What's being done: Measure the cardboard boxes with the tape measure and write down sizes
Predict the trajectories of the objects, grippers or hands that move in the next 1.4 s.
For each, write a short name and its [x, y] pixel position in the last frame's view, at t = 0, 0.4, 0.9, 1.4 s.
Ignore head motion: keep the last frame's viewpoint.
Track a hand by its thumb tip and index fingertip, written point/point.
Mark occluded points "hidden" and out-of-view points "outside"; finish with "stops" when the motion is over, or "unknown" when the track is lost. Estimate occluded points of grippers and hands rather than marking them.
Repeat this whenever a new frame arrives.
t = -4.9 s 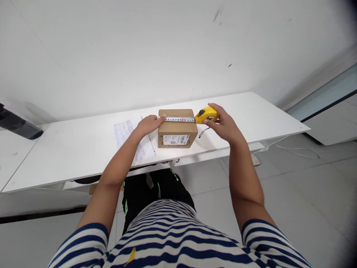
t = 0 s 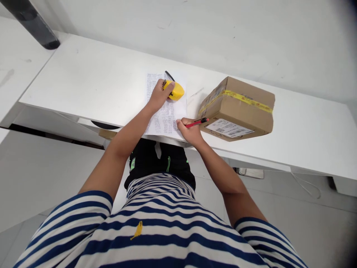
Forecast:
yellow tape measure: [174, 91] [169, 83] [175, 91] [181, 88]
red and black pen: [195, 123] [174, 121] [164, 116] [164, 116]
left hand: [175, 81]/[168, 86] [170, 77]/[161, 81] [180, 88]/[166, 88] [187, 78]/[168, 83]
right hand: [175, 120]/[188, 130] [177, 115]/[176, 104] [169, 97]/[176, 84] [174, 100]/[184, 82]

